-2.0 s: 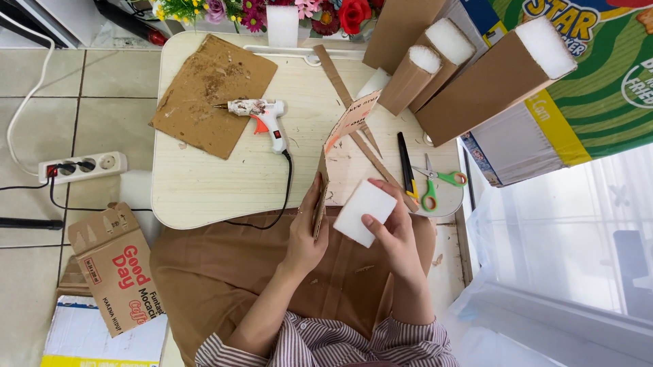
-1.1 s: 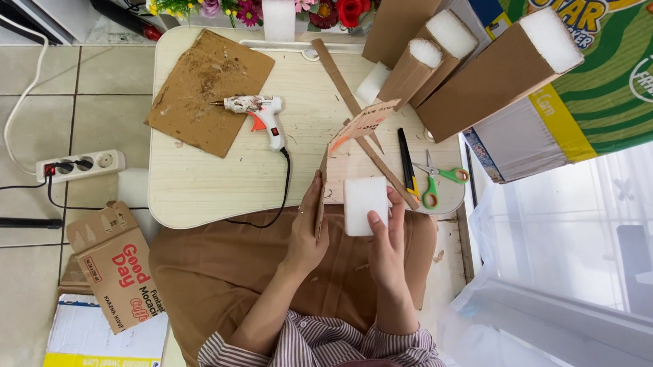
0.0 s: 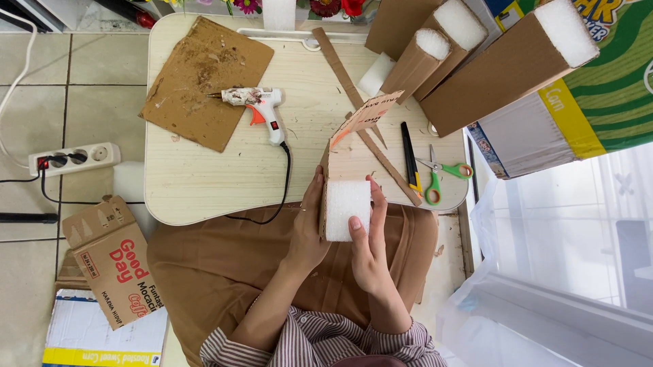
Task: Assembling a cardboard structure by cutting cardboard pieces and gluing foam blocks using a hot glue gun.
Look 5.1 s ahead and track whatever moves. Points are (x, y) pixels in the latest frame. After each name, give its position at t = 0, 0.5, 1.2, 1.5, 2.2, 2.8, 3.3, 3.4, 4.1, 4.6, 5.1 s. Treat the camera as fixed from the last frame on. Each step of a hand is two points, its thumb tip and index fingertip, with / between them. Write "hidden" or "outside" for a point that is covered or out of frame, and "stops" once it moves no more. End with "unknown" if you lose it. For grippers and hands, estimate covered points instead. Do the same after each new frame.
white foam block: (348, 210) (347, 209) (346, 211) (346, 209) (320, 204) (320, 207) stops
folded printed cardboard piece: (337, 141) (339, 142) (331, 139) (324, 140) (336, 143) (334, 153) (342, 174) stops
left hand: (340, 211)/(320, 173) (337, 210)/(321, 173) (335, 250)/(319, 177) (331, 256)/(314, 155) (313, 248)/(300, 158) (314, 247)/(302, 166) (320, 247)/(317, 169) (319, 248)/(319, 169) (326, 249)/(321, 173) stops
right hand: (364, 216)/(374, 178) (362, 215)/(372, 178) (356, 217)/(367, 178) (362, 215)/(365, 180) (329, 217)/(340, 180) (332, 225)/(339, 197) (339, 221)/(339, 193) (340, 219)/(340, 192) (344, 219)/(339, 194) stops

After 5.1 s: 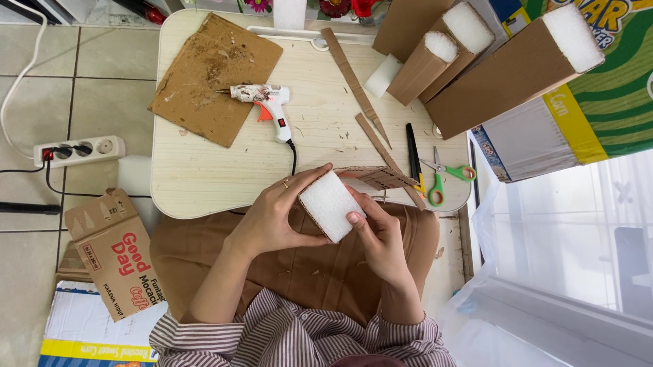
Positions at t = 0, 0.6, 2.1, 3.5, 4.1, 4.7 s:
white foam block: (332, 206) (331, 208) (311, 234) (338, 248) stops
folded printed cardboard piece: (352, 173) (354, 177) (354, 227) (371, 246) (373, 249) (374, 251)
left hand: (331, 244)/(328, 172) (330, 241)/(322, 177) (302, 280)/(318, 201) (336, 289)/(340, 220) (337, 290)/(338, 220) (336, 285)/(335, 216)
right hand: (349, 214)/(343, 192) (346, 216)/(341, 193) (456, 251)/(440, 217) (354, 287)/(354, 220) (354, 289)/(354, 221) (350, 287)/(355, 212)

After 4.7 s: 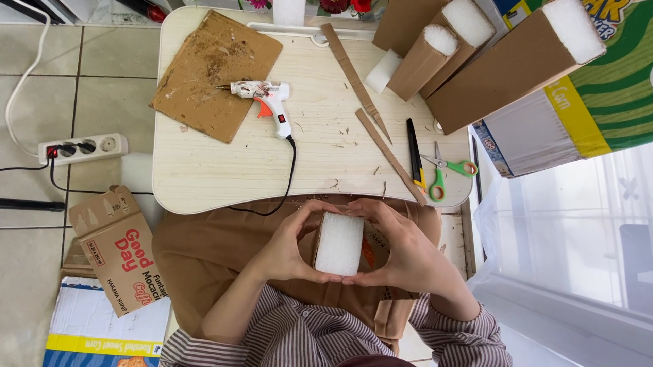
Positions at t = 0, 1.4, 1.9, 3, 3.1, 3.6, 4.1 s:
white foam block: (340, 245) (332, 226) (326, 214) (341, 261) (342, 261) (339, 262) (345, 251)
folded printed cardboard piece: (373, 248) (368, 248) (368, 231) (385, 265) (385, 265) (382, 268) (386, 262)
green-handled scissors: (444, 169) (444, 169) (448, 165) (407, 236) (406, 238) (404, 238) (411, 225)
left hand: (336, 282)/(335, 213) (336, 276)/(333, 196) (337, 248)/(315, 196) (335, 301)/(340, 222) (338, 301)/(341, 222) (332, 303)/(339, 221) (341, 291)/(340, 218)
right hand: (349, 284)/(354, 209) (343, 266)/(360, 191) (440, 181)/(468, 162) (423, 257)/(429, 229) (424, 260)/(430, 234) (418, 257)/(429, 236) (421, 231)/(429, 223)

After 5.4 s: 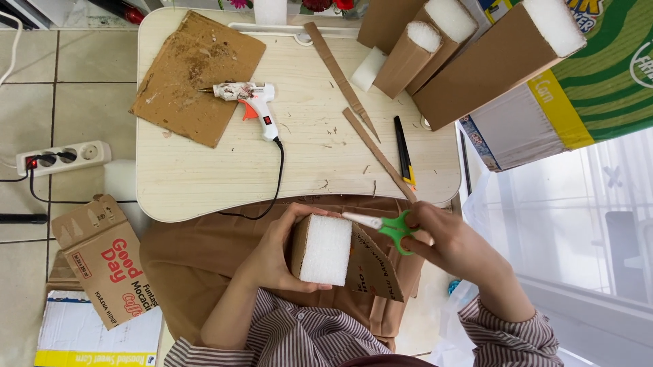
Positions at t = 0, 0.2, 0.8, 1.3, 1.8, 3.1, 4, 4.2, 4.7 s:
white foam block: (325, 250) (318, 247) (335, 262) (333, 255) (314, 234) (304, 243) (176, 222) (171, 218) (181, 211)
folded printed cardboard piece: (367, 260) (361, 257) (344, 224) (364, 255) (361, 249) (337, 214) (230, 221) (224, 217) (233, 212)
green-handled scissors: (389, 226) (445, 175) (428, 168) stops
white hot glue gun: (253, 97) (253, 97) (253, 97) (253, 97) (253, 97) (253, 97) (254, 97) (282, 83) (286, 121)
left hand: (325, 290)/(323, 217) (320, 286)/(315, 216) (339, 284)/(333, 227) (336, 289)/(326, 222) (325, 265)/(314, 211) (320, 276)/(296, 213) (175, 232)/(180, 216) (174, 227)/(172, 206) (184, 218)/(185, 202)
right hand: (400, 239)/(408, 228) (436, 192)/(452, 181) (384, 215)/(376, 196) (348, 224)/(347, 223) (398, 237)/(347, 200) (322, 241)/(316, 225) (263, 121)/(279, 102) (289, 105)/(291, 100) (293, 134)/(293, 136)

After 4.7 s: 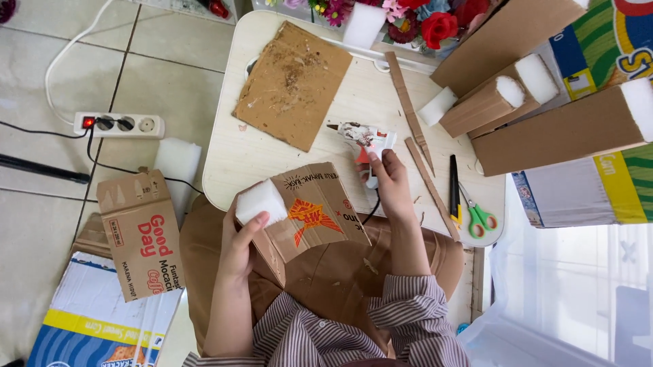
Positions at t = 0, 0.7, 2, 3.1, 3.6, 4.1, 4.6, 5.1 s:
white foam block: (260, 204) (291, 217) (301, 221) (299, 222) (299, 218) (300, 219) stops
folded printed cardboard piece: (307, 216) (338, 198) (352, 204) (352, 206) (340, 211) (338, 209) (340, 203) (349, 205)
white hot glue gun: (368, 141) (351, 222) (356, 234) (359, 239) (384, 238) (376, 231) (369, 231) (367, 235)
left hand: (268, 212)/(260, 195) (312, 239)/(292, 194) (321, 245)/(304, 206) (317, 249)/(300, 200) (318, 239)/(299, 204) (324, 241)/(301, 200) (330, 243)/(304, 200) (325, 244)/(304, 201)
right hand: (373, 155)/(370, 156) (340, 236)/(345, 231) (345, 247)/(357, 243) (350, 253)/(360, 250) (368, 249)/(379, 246) (362, 244)/(374, 243) (361, 242)/(369, 242) (358, 248)/(365, 248)

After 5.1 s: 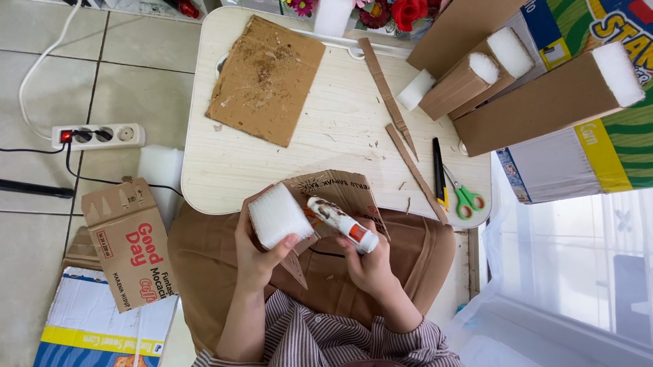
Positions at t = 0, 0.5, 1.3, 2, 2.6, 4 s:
white foam block: (280, 216) (281, 219) (271, 213) (211, 233) (313, 255) (285, 236)
folded printed cardboard piece: (323, 196) (327, 196) (314, 202) (267, 213) (358, 243) (321, 230)
white hot glue gun: (343, 224) (338, 223) (381, 223) (317, 104) (319, 111) (319, 111)
left hand: (301, 237)/(279, 196) (303, 241)/(282, 201) (297, 229)/(271, 196) (243, 260)/(193, 207) (319, 299)/(312, 211) (306, 274)/(284, 200)
right hand: (337, 237)/(345, 238) (334, 236)/(344, 233) (373, 241)/(375, 223) (312, 116)/(322, 122) (401, 231)/(330, 208) (373, 273)/(306, 194)

